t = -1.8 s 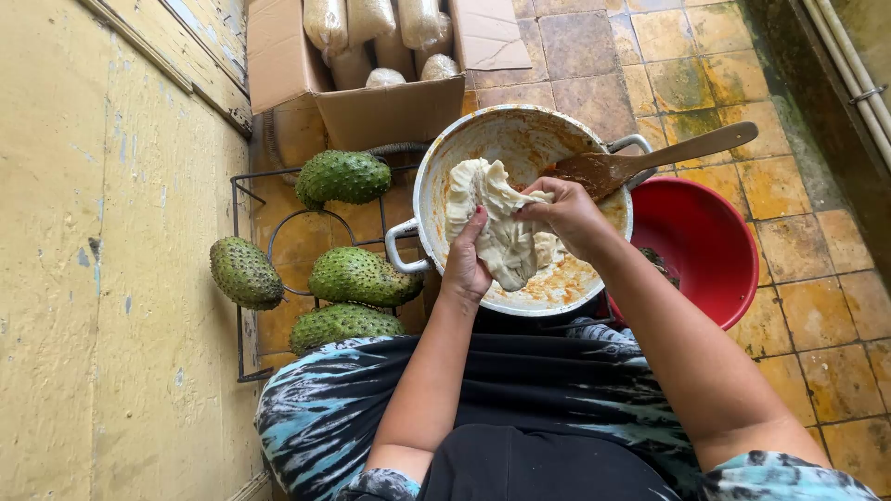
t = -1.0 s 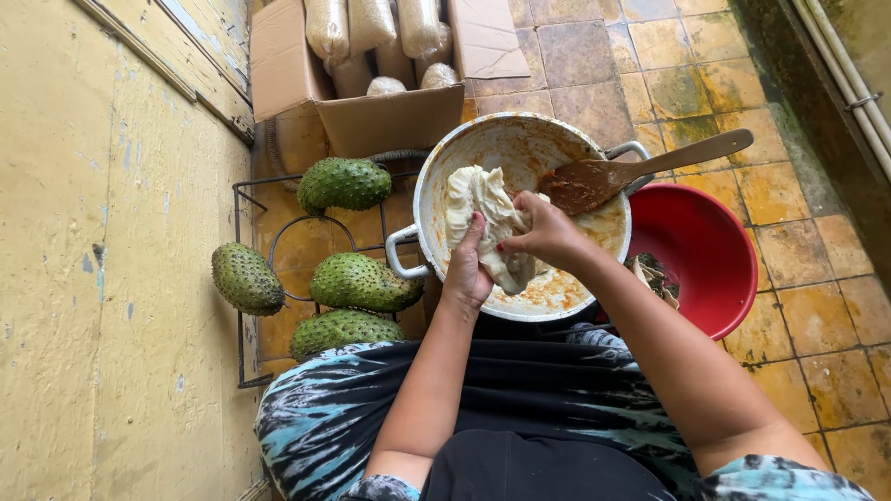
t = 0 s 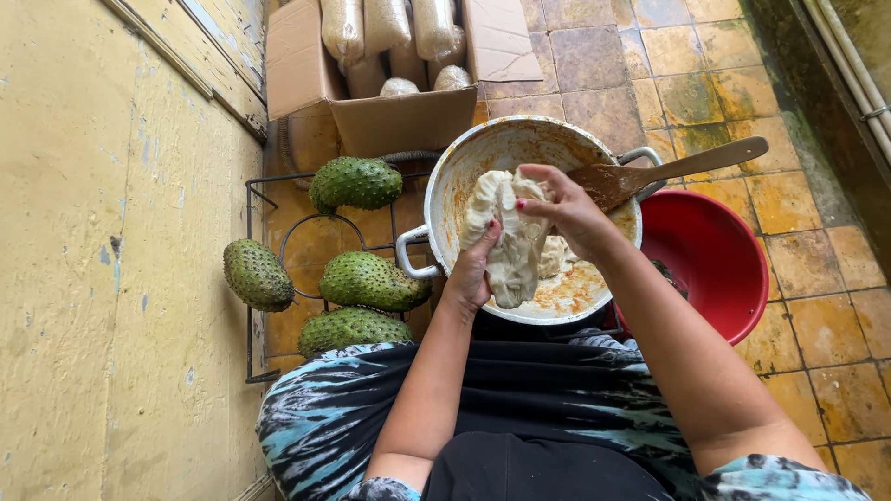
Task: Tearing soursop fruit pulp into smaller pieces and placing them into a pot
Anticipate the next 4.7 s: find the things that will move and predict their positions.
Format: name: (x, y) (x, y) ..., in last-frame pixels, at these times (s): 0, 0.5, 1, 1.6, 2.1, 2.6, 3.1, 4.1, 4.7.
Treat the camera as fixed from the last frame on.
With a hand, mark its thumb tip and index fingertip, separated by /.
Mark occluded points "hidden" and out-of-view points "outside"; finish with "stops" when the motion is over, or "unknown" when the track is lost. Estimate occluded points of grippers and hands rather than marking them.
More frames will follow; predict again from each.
large white soursop pulp piece: (510, 234) (485, 235) (459, 229) (473, 225) (474, 224) (475, 221) (476, 223) (455, 218) (454, 218)
left hand: (497, 222)/(504, 212) (476, 216)/(492, 214) (435, 207)/(463, 213) (451, 206)/(480, 213) (453, 203)/(482, 208) (459, 197)/(484, 212) (459, 198)/(488, 208) (476, 215)/(468, 208) (474, 216)/(470, 206)
right hand: (515, 207)/(525, 170) (502, 256)/(499, 229) (507, 228)/(500, 211) (507, 239)/(501, 231) (519, 248)/(516, 240) (517, 247)/(506, 245) (518, 241)/(514, 245) (506, 257)/(503, 245) (500, 252)/(503, 245)

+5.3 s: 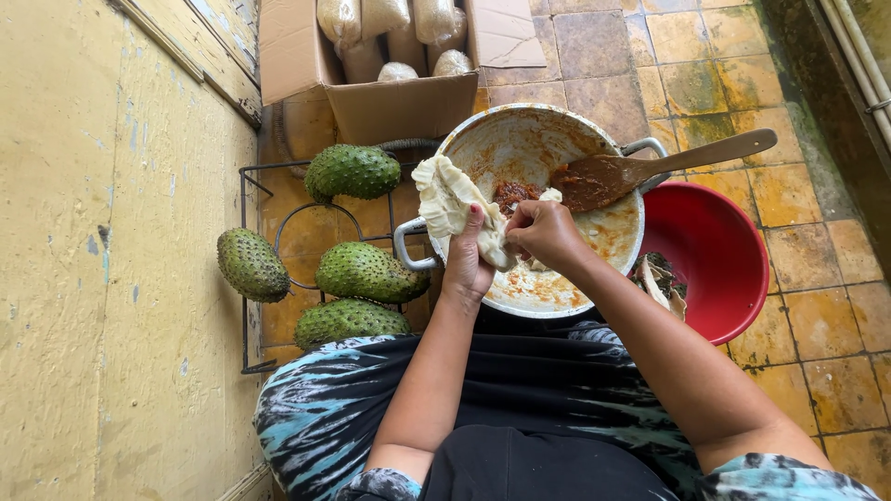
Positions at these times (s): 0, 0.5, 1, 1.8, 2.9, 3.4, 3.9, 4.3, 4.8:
large white soursop pulp piece: (457, 207) (460, 210) (452, 210) (463, 205) (463, 209) (473, 215) stops
left hand: (477, 205)/(479, 196) (497, 216)/(490, 199) (493, 216)/(487, 196) (458, 203)/(485, 186) (473, 204)/(492, 196) (489, 208)/(508, 204) (481, 204)/(498, 197) (491, 213)/(503, 200) (467, 205)/(495, 193)
right hand: (510, 237)/(509, 233) (533, 229)/(527, 225) (510, 236)/(512, 228) (504, 234)/(506, 222) (502, 225)/(498, 215) (511, 226)/(508, 221) (503, 228)/(503, 215) (508, 223)/(510, 214) (510, 228)/(505, 222)

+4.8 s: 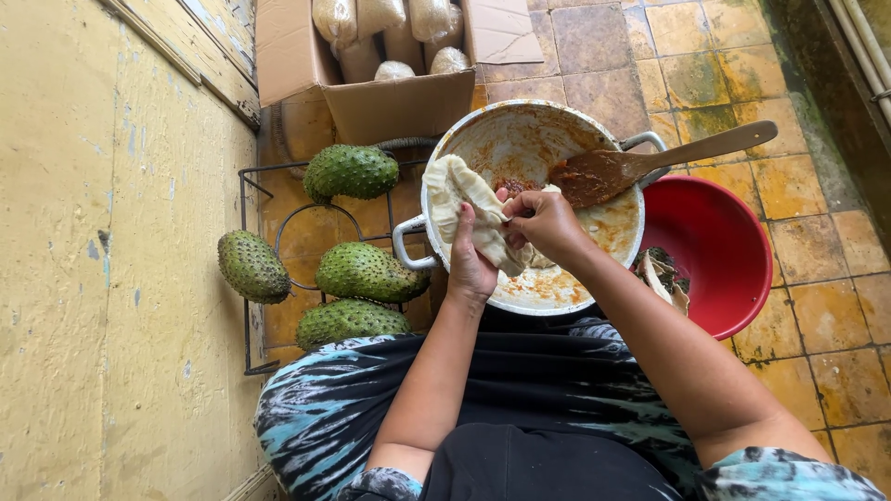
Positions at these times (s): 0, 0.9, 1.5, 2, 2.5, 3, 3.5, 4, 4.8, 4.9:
large white soursop pulp piece: (473, 209) (477, 212) (479, 214) (488, 213) (500, 212) (485, 207) (464, 203) stops
left hand: (465, 203)/(492, 190) (487, 204)/(499, 196) (470, 204)/(486, 206) (478, 200)/(492, 199) (492, 204)/(504, 188) (475, 197)/(490, 191) stops
right hand: (509, 225)/(504, 219) (506, 222)/(505, 216) (529, 215)/(517, 209) (592, 199)/(582, 187) (738, 232)/(750, 229) (545, 242)/(542, 235) (515, 234)/(516, 217) (513, 235)/(514, 223) (518, 235)/(520, 224) (519, 236)/(521, 225)

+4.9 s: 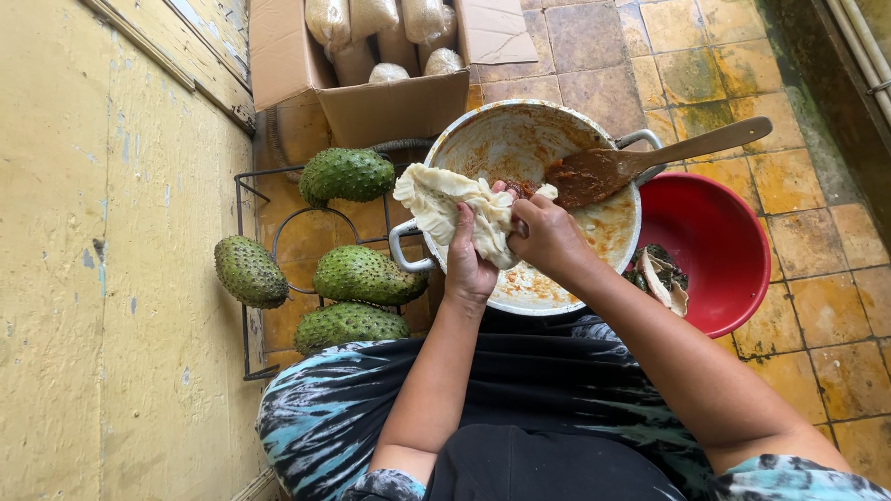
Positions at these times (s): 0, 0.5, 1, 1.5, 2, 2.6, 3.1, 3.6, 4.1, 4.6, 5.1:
left hand: (464, 197)/(476, 182) (465, 198)/(478, 185) (464, 206)/(474, 191) (457, 197)/(469, 183) (464, 199)/(475, 184) (463, 199)/(479, 186) (435, 193)/(456, 177) (439, 200)/(460, 180) (453, 196)/(470, 182) (457, 188)/(478, 181) (458, 195)/(478, 185)
right hand: (515, 237)/(517, 225) (516, 235)/(514, 225) (519, 229)/(511, 231) (515, 232)/(508, 222) (514, 228)/(508, 226) (519, 229)/(510, 226) (538, 230)/(523, 221) (509, 230)/(518, 217) (508, 230)/(504, 223) (504, 233)/(508, 231) (507, 240)/(506, 236)

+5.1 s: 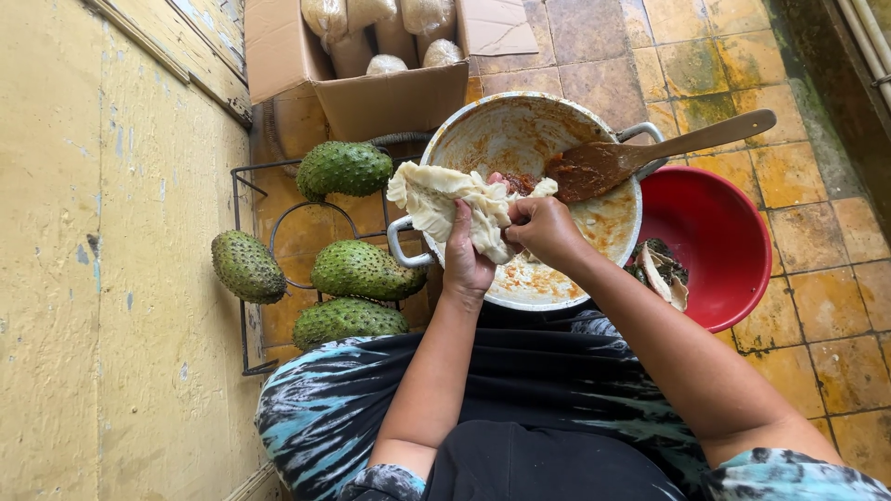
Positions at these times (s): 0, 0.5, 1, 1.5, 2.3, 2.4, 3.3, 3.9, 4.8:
large white soursop pulp piece: (452, 205) (452, 207) (459, 205) (457, 207) (458, 209) (458, 208) (480, 205) (472, 206) (454, 211)
left hand: (456, 189)/(477, 179) (449, 189)/(468, 179) (473, 194)/(486, 182) (464, 189)/(485, 182) (452, 187)/(469, 182) (451, 186)/(468, 180) (496, 211)/(488, 192) (468, 202)/(477, 196) (460, 211)/(461, 199)
right hand: (506, 234)/(505, 230) (518, 228)/(508, 227) (507, 222)/(508, 209) (506, 228)/(504, 218) (540, 218)/(527, 206) (586, 194)/(569, 187) (545, 198)/(510, 219) (501, 226)/(505, 214) (513, 214)/(499, 189)

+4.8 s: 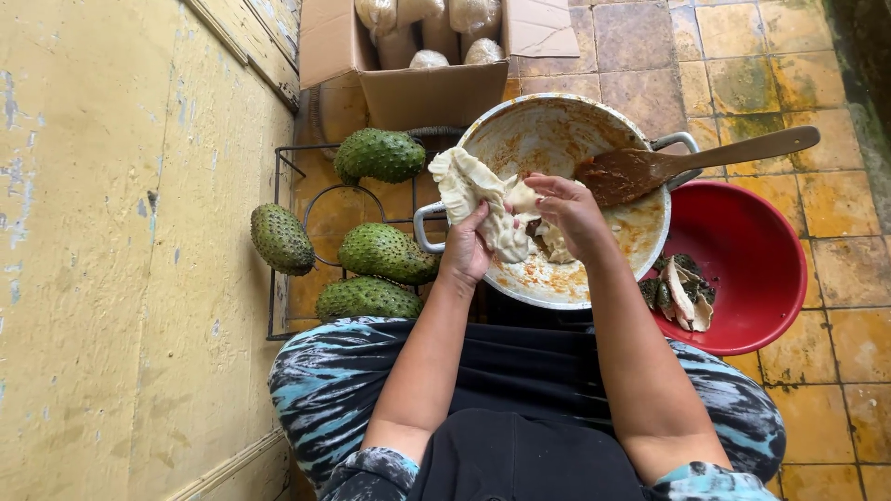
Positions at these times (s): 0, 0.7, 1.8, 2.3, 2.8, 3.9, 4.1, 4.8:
large white soursop pulp piece: (482, 202) (510, 211) (498, 211) (499, 209) (502, 211) (499, 205) (501, 204) (513, 208)
left hand: (487, 201)/(490, 191) (514, 198)/(522, 189) (502, 196)/(506, 195) (515, 209)/(509, 198) (517, 202)/(517, 195) (502, 194)/(514, 184) (506, 195)/(515, 185) (524, 206)/(530, 194)
right hand: (538, 209)/(527, 184) (516, 207)/(523, 189) (554, 198)/(554, 188) (523, 215)/(523, 205) (525, 215)/(527, 207) (511, 206)/(515, 190) (511, 204)/(516, 191) (527, 204)/(535, 201)

